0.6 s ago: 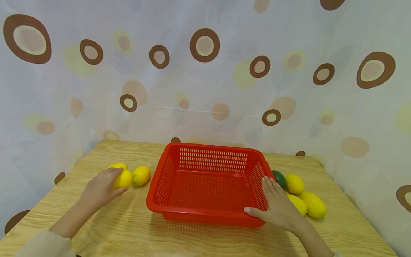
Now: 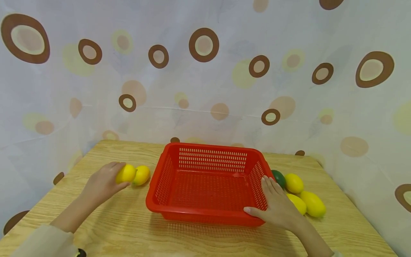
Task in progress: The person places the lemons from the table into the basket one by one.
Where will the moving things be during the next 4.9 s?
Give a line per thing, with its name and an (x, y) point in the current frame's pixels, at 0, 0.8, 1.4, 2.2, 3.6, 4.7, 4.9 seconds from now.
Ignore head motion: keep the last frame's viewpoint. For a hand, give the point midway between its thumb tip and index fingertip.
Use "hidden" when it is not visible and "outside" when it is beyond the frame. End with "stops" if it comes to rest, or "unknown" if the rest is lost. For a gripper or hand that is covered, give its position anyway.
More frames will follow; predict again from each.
yellow lemon: (123, 175) (129, 170) (134, 168) (142, 166) (161, 166) (173, 172) (176, 176)
left hand: (136, 173) (142, 169) (146, 168) (154, 165) (172, 164) (183, 172) (185, 175)

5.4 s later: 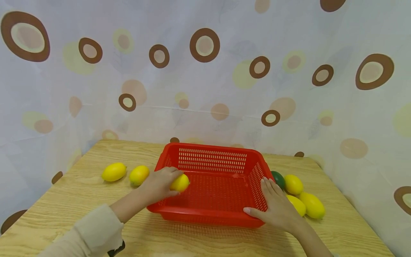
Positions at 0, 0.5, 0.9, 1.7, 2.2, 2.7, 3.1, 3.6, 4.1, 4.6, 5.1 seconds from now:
yellow lemon: (178, 183) (180, 189) (181, 190) (181, 195) (175, 199) stops
left hand: (187, 181) (188, 186) (189, 187) (190, 192) (191, 181) (178, 166) (171, 160) (167, 160) (161, 159) (158, 163) (157, 169)

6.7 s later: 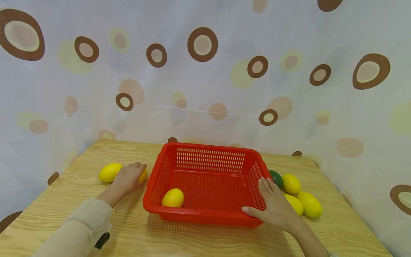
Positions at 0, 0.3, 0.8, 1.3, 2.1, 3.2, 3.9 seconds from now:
yellow lemon: (139, 176) (139, 175) (139, 175) (139, 176) (139, 175) (140, 167) (141, 164)
left hand: (152, 173) (151, 174) (150, 174) (150, 175) (150, 173) (150, 166) (151, 162)

